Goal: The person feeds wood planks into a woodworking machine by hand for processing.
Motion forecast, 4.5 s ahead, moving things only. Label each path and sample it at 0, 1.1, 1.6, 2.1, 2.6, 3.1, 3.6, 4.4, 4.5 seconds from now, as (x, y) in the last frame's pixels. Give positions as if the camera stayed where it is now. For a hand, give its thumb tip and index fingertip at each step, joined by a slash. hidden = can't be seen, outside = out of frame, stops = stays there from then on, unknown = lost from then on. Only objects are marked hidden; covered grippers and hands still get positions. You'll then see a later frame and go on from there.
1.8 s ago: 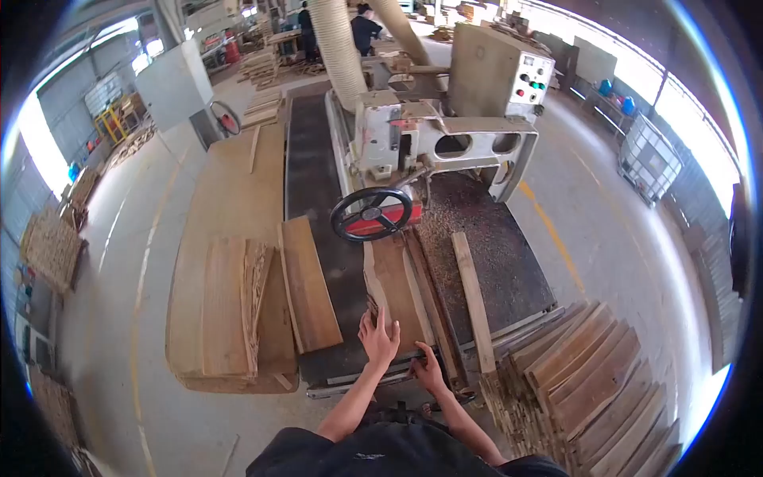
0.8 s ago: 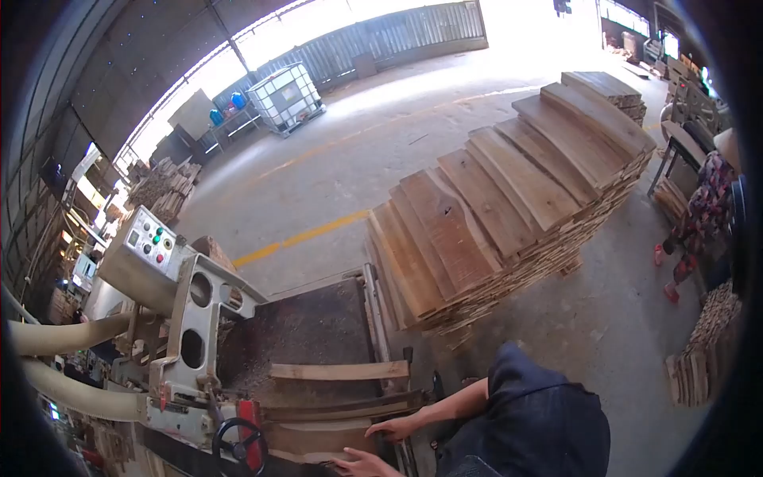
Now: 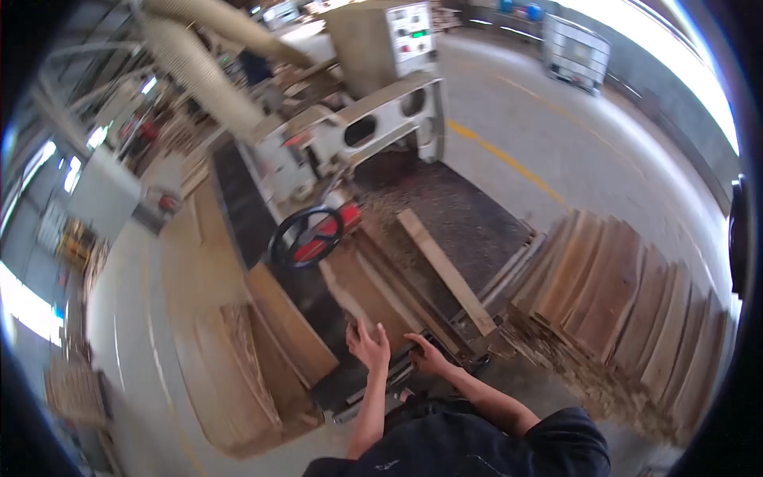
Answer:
right hand: (411, 351)/(405, 334) (424, 336)/(423, 315) stops

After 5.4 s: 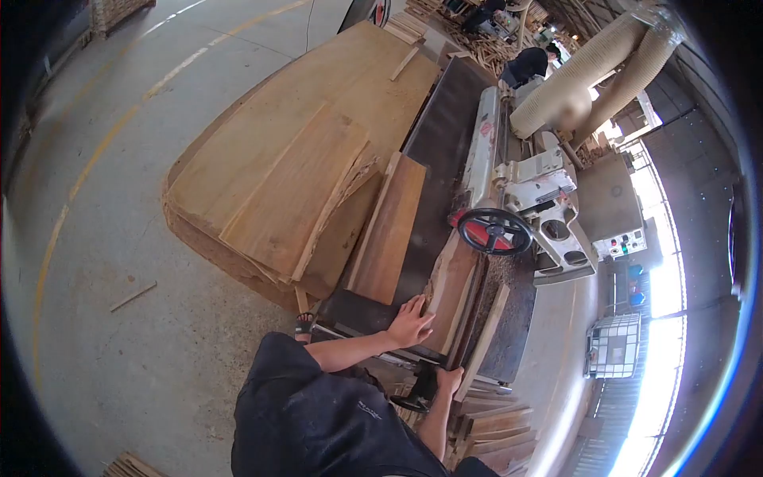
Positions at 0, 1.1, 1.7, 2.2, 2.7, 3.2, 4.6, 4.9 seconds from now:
left hand: (429, 331)/(433, 314) (421, 347)/(433, 313) (421, 350)/(428, 308) unknown

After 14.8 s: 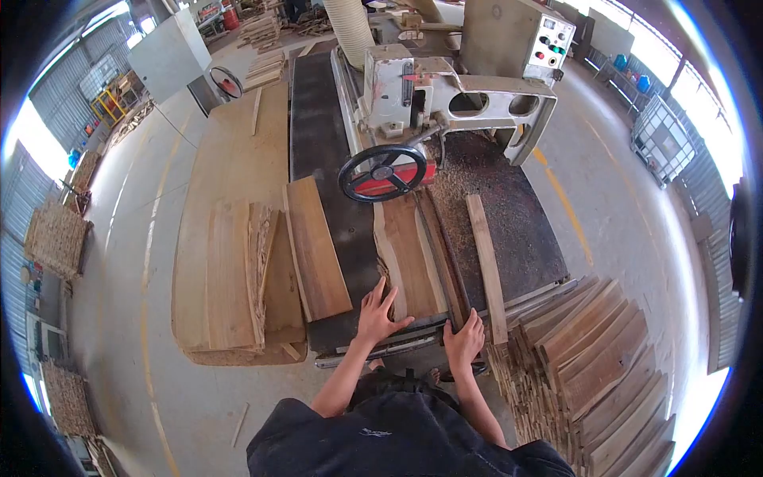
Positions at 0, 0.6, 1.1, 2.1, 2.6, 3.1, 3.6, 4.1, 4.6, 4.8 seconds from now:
wavy live-edge wood plank with pale edges: (407, 256) (407, 257) (407, 257) (406, 258) (407, 257) (408, 257) (403, 239) (404, 240) (401, 225) (396, 215)

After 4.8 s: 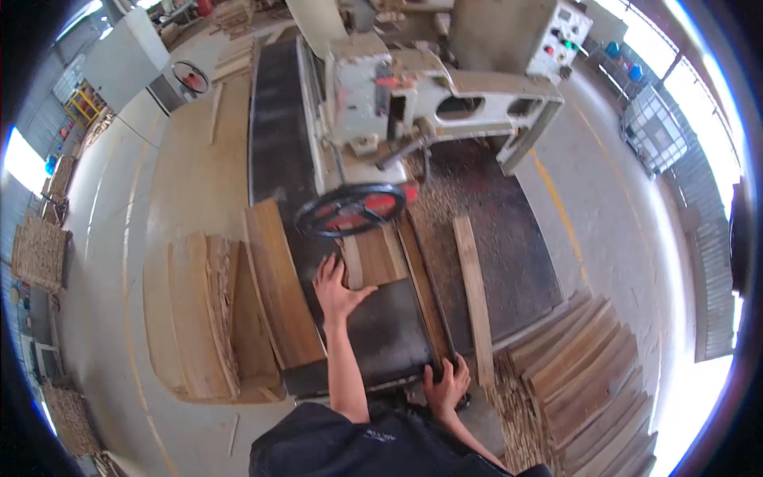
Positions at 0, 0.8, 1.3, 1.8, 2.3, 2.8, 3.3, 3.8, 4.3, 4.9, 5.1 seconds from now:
straight orange-brown wood plank: (281, 283) (281, 281) (282, 282) (303, 313) (324, 334) (374, 317) (387, 298) (384, 285) (379, 260) stops
left hand: (374, 290)/(341, 259) (287, 294)/(254, 292) (305, 306)/(266, 295) (333, 348)/(293, 334) (343, 375)/(318, 354) (402, 357)/(383, 344) (419, 332)/(395, 320) (408, 297)/(385, 285) (400, 276)/(375, 262) (404, 299)/(376, 280) (411, 306)/(378, 279)
right hand: (429, 369)/(446, 359) (437, 367)/(444, 363) (446, 361)/(448, 360) stops

